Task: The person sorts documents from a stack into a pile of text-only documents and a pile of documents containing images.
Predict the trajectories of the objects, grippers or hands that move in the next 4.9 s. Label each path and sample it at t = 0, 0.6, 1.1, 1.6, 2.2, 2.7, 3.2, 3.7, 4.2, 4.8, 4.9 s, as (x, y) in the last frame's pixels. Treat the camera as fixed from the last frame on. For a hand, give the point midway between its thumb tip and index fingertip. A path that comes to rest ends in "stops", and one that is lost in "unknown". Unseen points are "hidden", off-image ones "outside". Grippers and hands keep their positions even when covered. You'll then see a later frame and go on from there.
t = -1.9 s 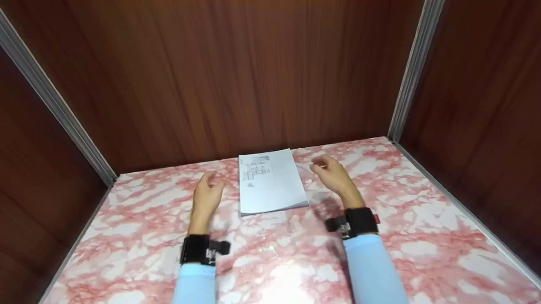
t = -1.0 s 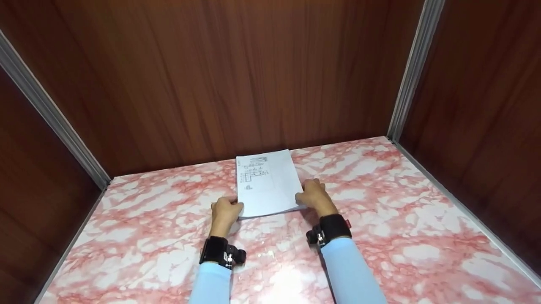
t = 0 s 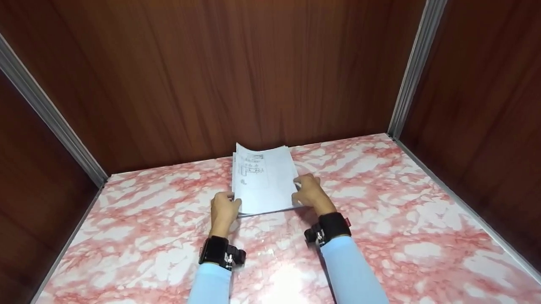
white document with small technical drawing: (265, 180) (256, 179) (258, 181) (255, 178) (248, 167) (241, 166) (206, 171) (194, 189) stops
left hand: (242, 194) (234, 188) (238, 188) (230, 192) (224, 185) (219, 182) (182, 188) (167, 203) (168, 204) (162, 204) (162, 204)
right hand: (298, 188) (286, 179) (288, 178) (287, 181) (280, 178) (276, 174) (244, 177) (229, 194) (229, 202) (229, 208) (228, 208)

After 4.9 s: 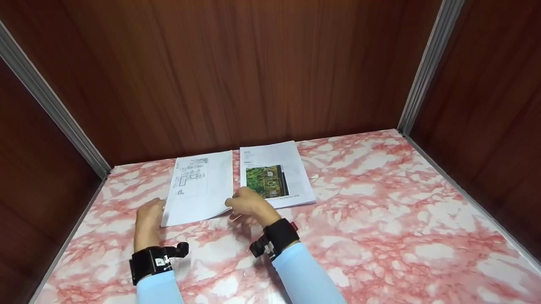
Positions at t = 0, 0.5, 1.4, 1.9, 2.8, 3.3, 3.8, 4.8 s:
document with green photo: (274, 174) (274, 174) (274, 174) (274, 174) (276, 175) (277, 174) (284, 173) (349, 167)
left hand: (166, 197) (163, 192) (211, 158) (245, 180) (251, 181) (253, 180) (257, 184) (329, 178)
right hand: (233, 203) (241, 191) (321, 149) (313, 171) (308, 175) (310, 169) (313, 180) (378, 167)

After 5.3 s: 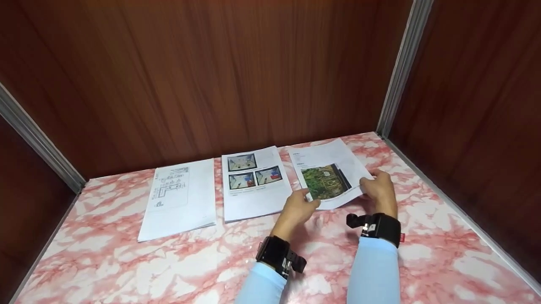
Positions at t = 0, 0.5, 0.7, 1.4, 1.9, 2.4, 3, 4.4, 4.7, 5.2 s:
document with green photo: (327, 172) (316, 174) stops
left hand: (319, 193) (329, 209) (330, 209) (328, 206) (315, 184) (259, 156) (227, 185) (234, 187) (235, 185) (234, 194)
right hand: (367, 175) (368, 166) (350, 174) (342, 181) (334, 159) (304, 142) (294, 178) (290, 182) (289, 179) (294, 186)

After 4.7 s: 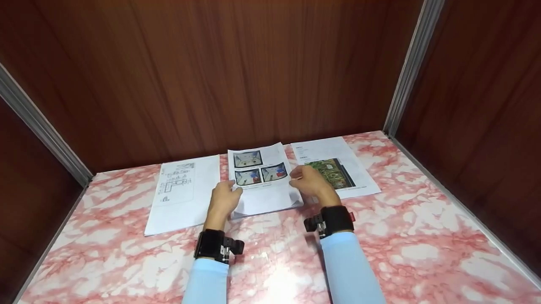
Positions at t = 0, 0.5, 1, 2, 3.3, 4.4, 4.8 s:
document with three color photos: (261, 177) (263, 180) (270, 175) (307, 148) (333, 162) (333, 167) (334, 167)
left hand: (241, 182) (240, 190) (245, 188) (282, 167) (320, 183) stops
right hand: (295, 176) (300, 183) (307, 179) (350, 155) (378, 164) (380, 177) (380, 178)

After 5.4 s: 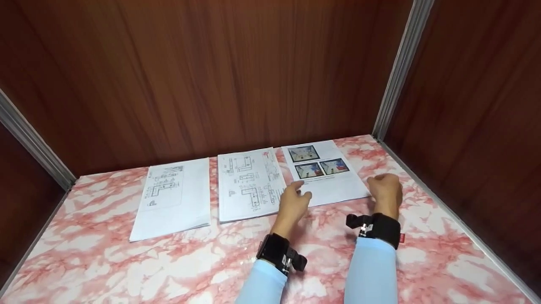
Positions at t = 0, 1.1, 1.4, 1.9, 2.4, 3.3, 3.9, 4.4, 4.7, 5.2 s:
technical drawing document with red stamp: (251, 182) (251, 182) (251, 182) (247, 183) (246, 183) (244, 186) (245, 178) (245, 185) (244, 184) (222, 167)
left hand: (311, 184) (220, 180) (224, 189) (227, 192) (225, 189) (223, 199) (221, 190) (222, 192) (221, 191) (196, 178)
right hand: (375, 178) (281, 166) (285, 181) (286, 184) (280, 180) (278, 189) (282, 185) (284, 192) (282, 188) (262, 172)

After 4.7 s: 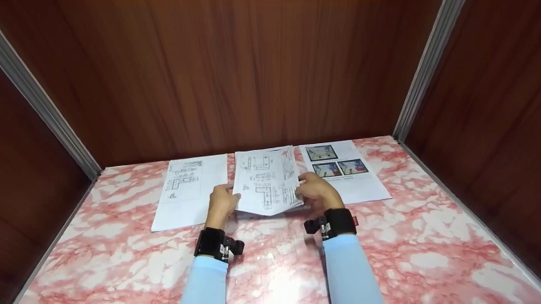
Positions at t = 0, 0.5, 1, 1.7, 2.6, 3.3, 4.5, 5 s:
technical drawing document with red stamp: (266, 180) (247, 162) (191, 159) (188, 177) (193, 188) stops
left hand: (240, 187) (216, 173) (157, 172) (156, 191) (162, 199) (158, 204) (162, 202) (163, 201)
right hand: (300, 186) (281, 170) (231, 175) (227, 191) (230, 199) (234, 201) (227, 197) (226, 198)

